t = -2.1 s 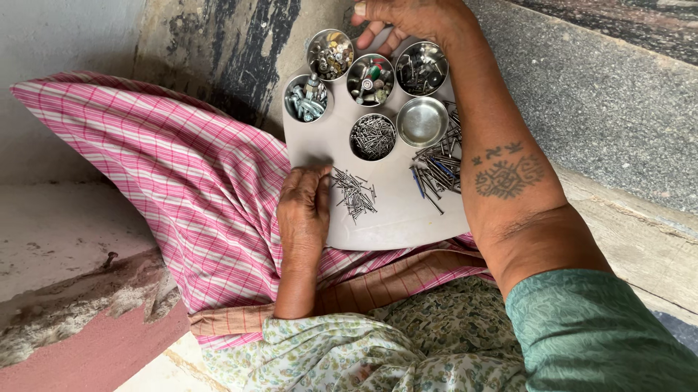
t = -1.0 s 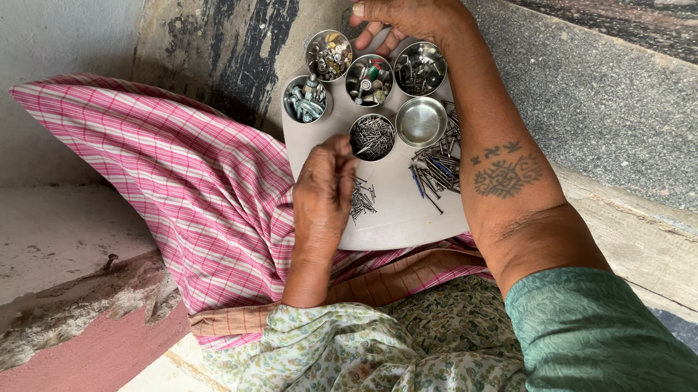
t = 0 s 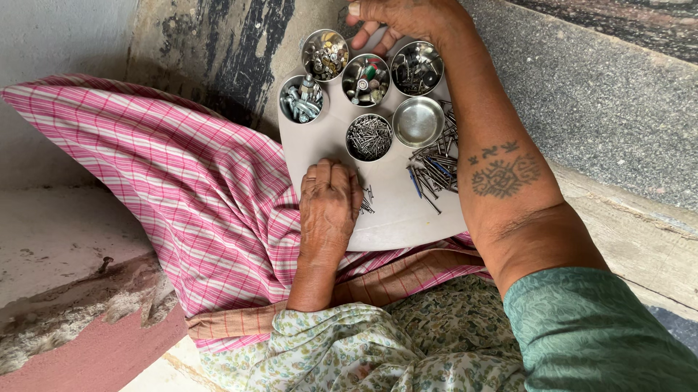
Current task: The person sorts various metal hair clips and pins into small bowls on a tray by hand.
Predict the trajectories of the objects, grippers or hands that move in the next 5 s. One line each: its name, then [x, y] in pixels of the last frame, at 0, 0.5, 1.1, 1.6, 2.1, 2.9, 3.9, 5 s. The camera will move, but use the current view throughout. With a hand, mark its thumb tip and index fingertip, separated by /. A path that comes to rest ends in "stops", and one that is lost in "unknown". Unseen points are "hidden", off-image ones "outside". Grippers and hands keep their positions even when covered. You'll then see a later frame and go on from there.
left hand: [355, 181]/[347, 169] [352, 178]/[346, 171] [365, 178]/[358, 165] [359, 169]/[354, 164] [351, 175]/[342, 172] [350, 174]/[342, 170] [360, 177]/[350, 174] [355, 164]/[345, 158]

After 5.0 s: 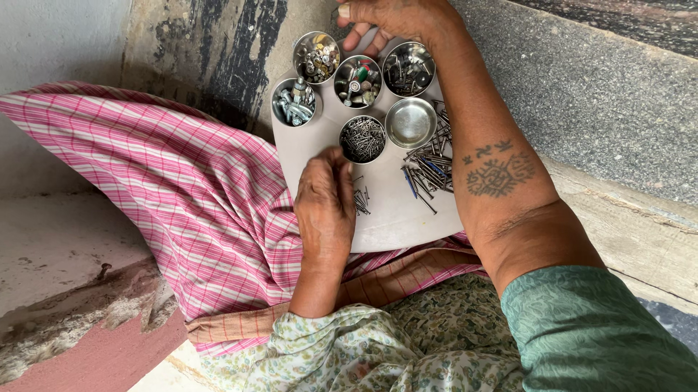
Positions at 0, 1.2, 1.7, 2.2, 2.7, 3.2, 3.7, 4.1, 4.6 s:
left hand: [347, 164]/[337, 159] [338, 181]/[332, 170] [336, 182]/[333, 172] [342, 179]/[338, 177] [339, 164]/[317, 145] [322, 186]/[329, 173] [326, 185]/[324, 177] [326, 179]/[321, 179] [324, 179]/[318, 171]

